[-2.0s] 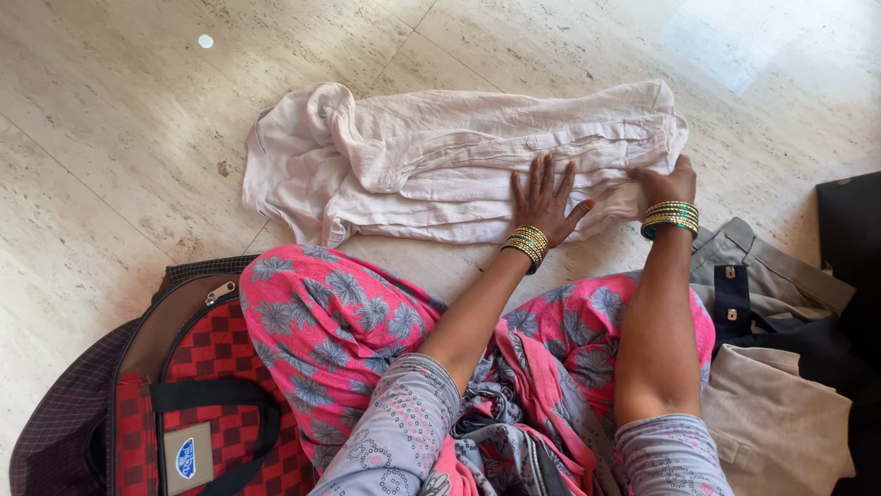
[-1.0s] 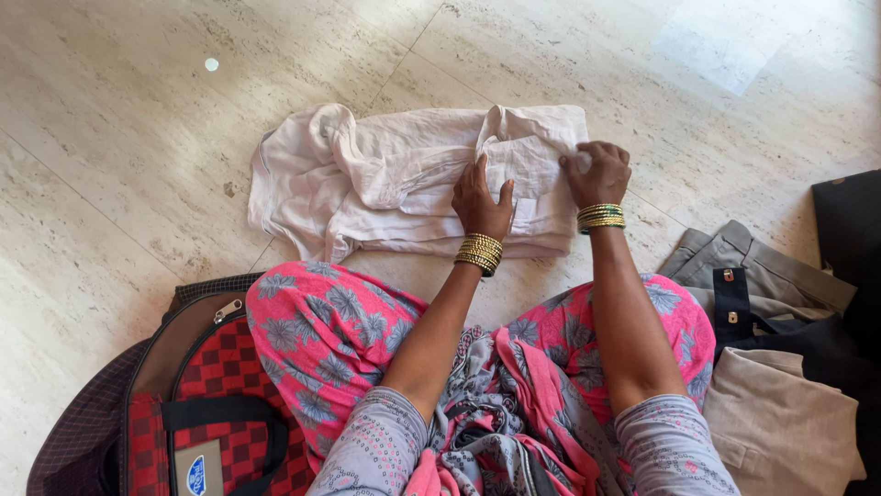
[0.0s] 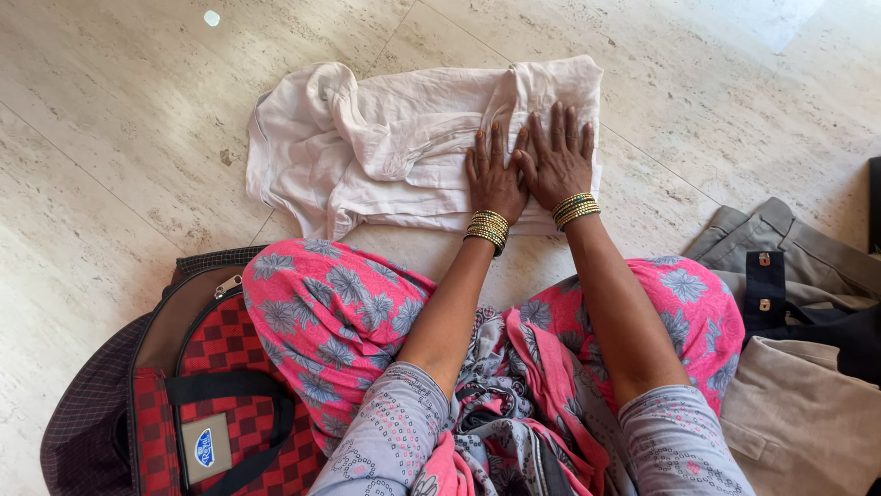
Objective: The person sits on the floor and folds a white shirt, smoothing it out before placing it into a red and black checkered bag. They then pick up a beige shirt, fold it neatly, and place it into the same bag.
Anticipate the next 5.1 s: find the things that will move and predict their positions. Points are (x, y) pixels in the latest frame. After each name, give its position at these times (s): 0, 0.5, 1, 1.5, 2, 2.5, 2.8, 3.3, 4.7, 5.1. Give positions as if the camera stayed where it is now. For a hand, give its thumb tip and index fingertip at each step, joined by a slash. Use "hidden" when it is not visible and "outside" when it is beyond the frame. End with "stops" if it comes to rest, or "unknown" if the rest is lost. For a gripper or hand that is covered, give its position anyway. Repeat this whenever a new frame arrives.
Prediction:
white button-up shirt: (427, 146) (424, 153) (424, 162) (425, 158) (437, 160) (468, 167) (464, 162) (460, 162) (541, 174) (509, 171)
left hand: (530, 165)/(524, 128) (518, 127)/(514, 96) (528, 145)/(513, 107) (527, 161)/(507, 124) (561, 177)/(548, 146) (522, 152)/(497, 128) (534, 179)/(521, 137) (530, 182)/(517, 142) (567, 174)/(558, 182) (488, 151)/(469, 125)
right hand: (519, 151)/(538, 110) (527, 163)/(534, 125) (537, 141)/(562, 103) (563, 133)/(603, 107) (575, 152)/(596, 136) (597, 135)/(618, 111) (530, 150)/(547, 112) (523, 150)/(541, 118) (595, 168)/(630, 130) (555, 152)/(567, 118)

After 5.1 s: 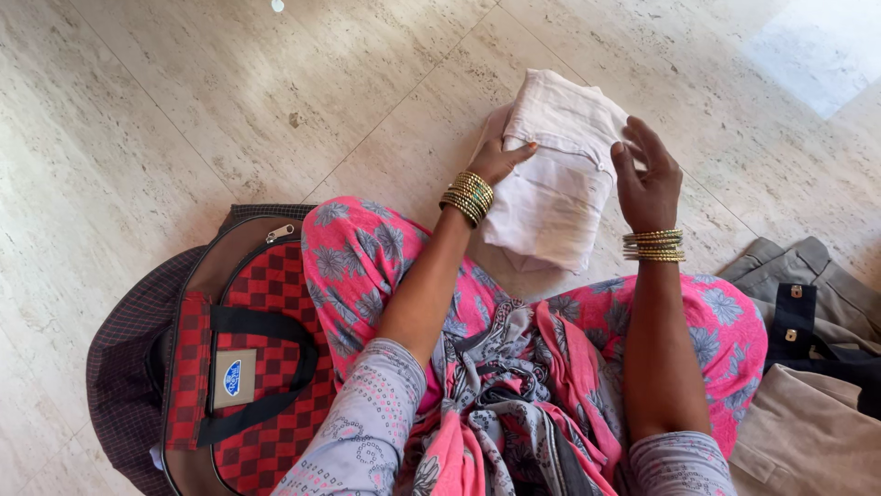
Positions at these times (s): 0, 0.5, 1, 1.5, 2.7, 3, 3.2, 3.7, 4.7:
white button-up shirt: (553, 168) (558, 171) (548, 171) (539, 179) (543, 183) (554, 186) (592, 140) (572, 214) (571, 207)
left hand: (536, 145)/(520, 119) (529, 157)/(505, 145) (537, 168)/(530, 129) (531, 179)/(530, 139) (495, 160)/(451, 144) (518, 162)/(491, 153) (528, 146)/(524, 124) (507, 189)/(518, 178) (599, 252)/(579, 189)
right hand: (608, 149)/(624, 118) (559, 186)/(572, 149) (536, 191)/(555, 152) (571, 181)/(576, 189) (598, 158)/(631, 138) (589, 166)/(595, 159) (622, 157)/(634, 140) (680, 216)/(669, 189) (592, 173)/(611, 157)

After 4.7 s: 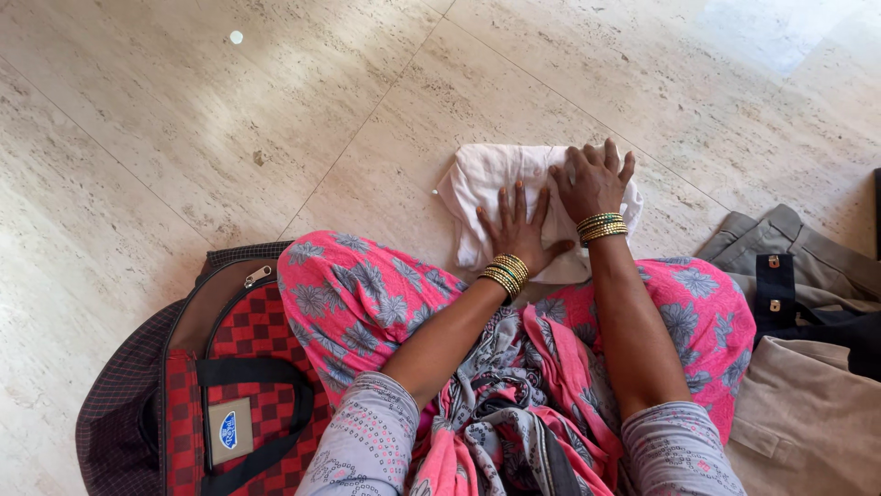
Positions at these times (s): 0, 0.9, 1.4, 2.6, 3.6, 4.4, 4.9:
white button-up shirt: (540, 207) (499, 187) (513, 177) (520, 187) (529, 189) (549, 193) (544, 189)
left hand: (572, 248)/(544, 188) (503, 183)/(469, 144) (528, 217)/(519, 170) (495, 174)/(464, 146) (478, 168)/(472, 161) (526, 176)/(509, 139) (522, 180)/(514, 142)
right hand: (556, 171)/(572, 153) (530, 219)/(539, 227) (533, 200)/(544, 195) (514, 182)/(538, 143) (565, 161)/(574, 152) (549, 168)/(566, 130) (521, 176)/(539, 138)

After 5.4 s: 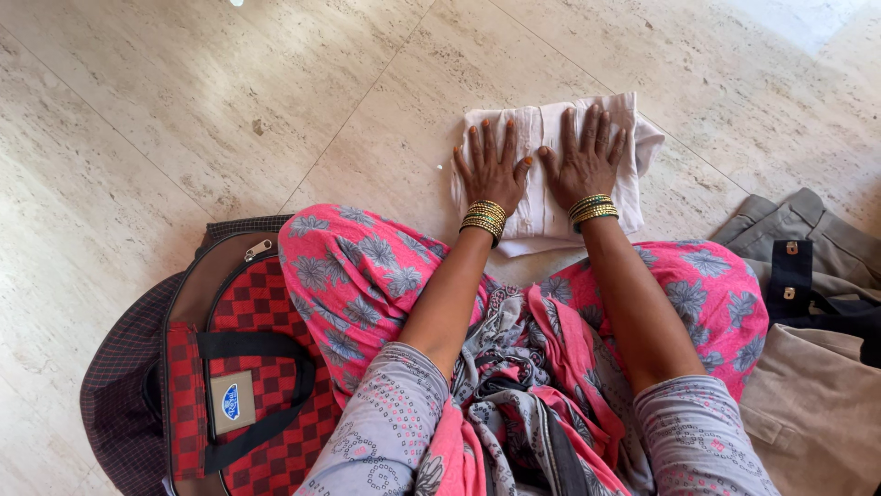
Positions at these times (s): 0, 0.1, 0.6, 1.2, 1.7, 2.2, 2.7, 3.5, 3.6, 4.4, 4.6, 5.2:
white button-up shirt: (551, 172) (550, 171) (548, 171) (550, 187) (529, 165) (107, 383) (180, 390) (159, 388) (153, 397) (216, 388) (225, 372) (244, 359)
red and black checkered bag: (216, 369) (216, 369) (216, 369) (216, 369) (216, 369) (216, 369) (216, 369) (216, 369) (213, 424) (214, 428) (206, 442) (186, 453)
left hand: (528, 159)/(508, 122) (528, 160)/(510, 122) (478, 136)/(448, 126) (525, 180)/(495, 168) (494, 203)/(480, 187) (110, 433)/(82, 434) (184, 434)/(153, 425) (178, 416)/(192, 396) (186, 415)/(206, 393) (220, 409)/(242, 379) (245, 390)/(258, 375) (291, 330)/(256, 305)
right hand: (540, 148)/(572, 109) (539, 148)/(571, 107) (611, 124)/(656, 105) (569, 174)/(624, 148) (547, 170)/(576, 132) (179, 324)/(156, 306) (259, 346)/(244, 335) (201, 390)/(169, 371) (185, 441)/(140, 390) (242, 408)/(217, 355) (244, 423)/(211, 379) (246, 463)/(258, 416)

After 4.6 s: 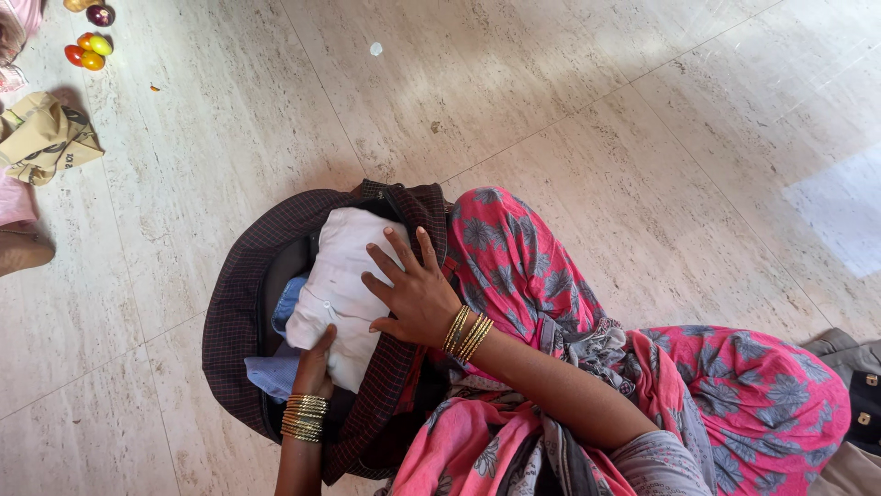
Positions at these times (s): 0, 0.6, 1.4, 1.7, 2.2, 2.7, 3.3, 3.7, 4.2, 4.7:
white button-up shirt: (344, 292) (342, 297) (342, 294) (338, 292) (338, 236) hidden hidden hidden hidden hidden
red and black checkered bag: (328, 333) (330, 326) (356, 308) (361, 309) (532, 222) stops
beige shirt: (848, 473) (848, 473) (848, 473) (848, 473) (848, 473) (848, 473) (848, 473) outside outside (688, 181)
left hand: (331, 323)/(335, 321) (388, 292)/(379, 254) (395, 283)/(402, 267) (389, 277)/(374, 253) (324, 249)/(340, 248) (575, 269)/(589, 236) (635, 294)/(634, 264) (631, 287)/(638, 261) (632, 291)/(633, 269) (593, 219)/(594, 213)
right hand: (373, 330)/(369, 278) (374, 359)/(393, 327) (401, 351)/(395, 321) (424, 317)/(418, 285) (463, 287)/(467, 256) (660, 249)/(687, 233) (835, 436)/outside (847, 472)/outside outside (742, 228)/(763, 216)

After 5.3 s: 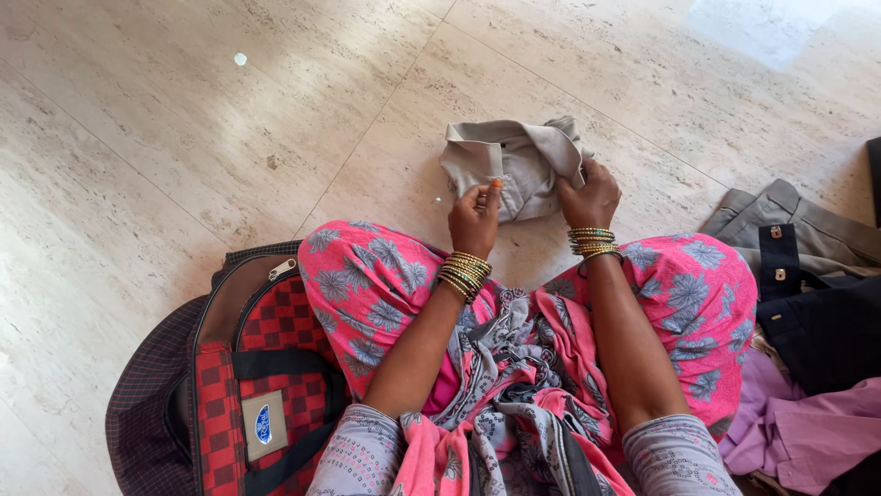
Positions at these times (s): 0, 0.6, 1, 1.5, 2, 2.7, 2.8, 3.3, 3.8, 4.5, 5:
beige shirt: (515, 168) (498, 190) (517, 181) (515, 168) (502, 169) (491, 175) (490, 175) (482, 173) (476, 150) (458, 157) (531, 167)
left hand: (498, 187)/(496, 198) (480, 192)/(467, 188) (509, 194)/(512, 180) (400, 151)/(405, 149) (495, 194)/(486, 163) (469, 177)/(431, 156) (439, 160)/(417, 159) (501, 190)/(485, 143) (381, 148)/(386, 155) (402, 195)/(378, 237) (390, 183)/(400, 199)
right hand: (561, 176)/(578, 163) (497, 221)/(497, 216) (526, 199)/(541, 188) (616, 167)/(622, 162) (523, 197)/(518, 186) (550, 201)/(565, 155) (553, 193)/(562, 181) (531, 207)/(548, 170) (644, 162)/(638, 159) (553, 175)/(562, 159) (730, 153)/(716, 141)

